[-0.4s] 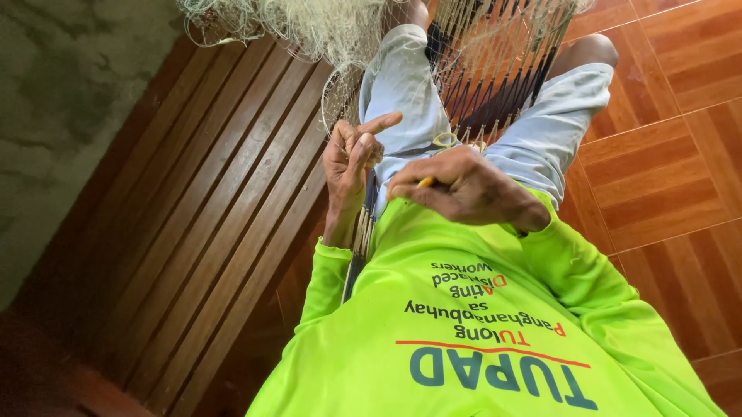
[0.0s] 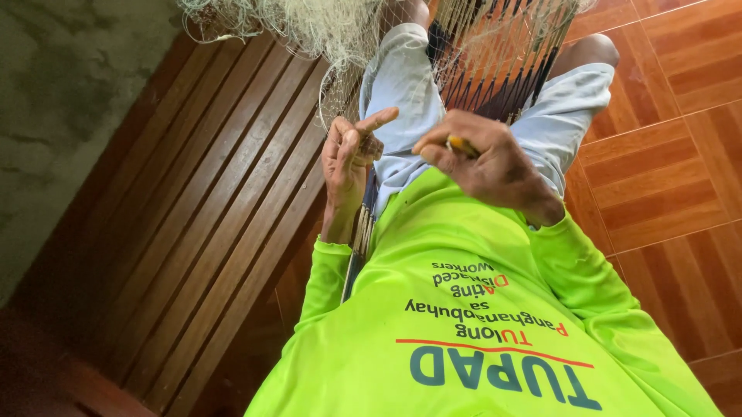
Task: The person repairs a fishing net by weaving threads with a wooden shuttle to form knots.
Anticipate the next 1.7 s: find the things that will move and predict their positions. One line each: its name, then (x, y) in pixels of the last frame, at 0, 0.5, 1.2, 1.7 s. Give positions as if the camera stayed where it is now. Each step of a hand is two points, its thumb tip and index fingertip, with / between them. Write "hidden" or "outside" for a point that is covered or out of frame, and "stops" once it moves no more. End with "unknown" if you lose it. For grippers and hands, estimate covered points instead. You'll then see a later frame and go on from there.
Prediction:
wooden netting shuttle: (460, 145) (435, 171) (406, 200) (406, 200)
left hand: (351, 132)/(351, 143) (395, 136)/(355, 136) (403, 150)/(363, 135) (379, 147)/(359, 134)
right hand: (432, 153)/(420, 160) (410, 206)/(392, 190) (450, 154)/(441, 146) (460, 155)/(451, 141)

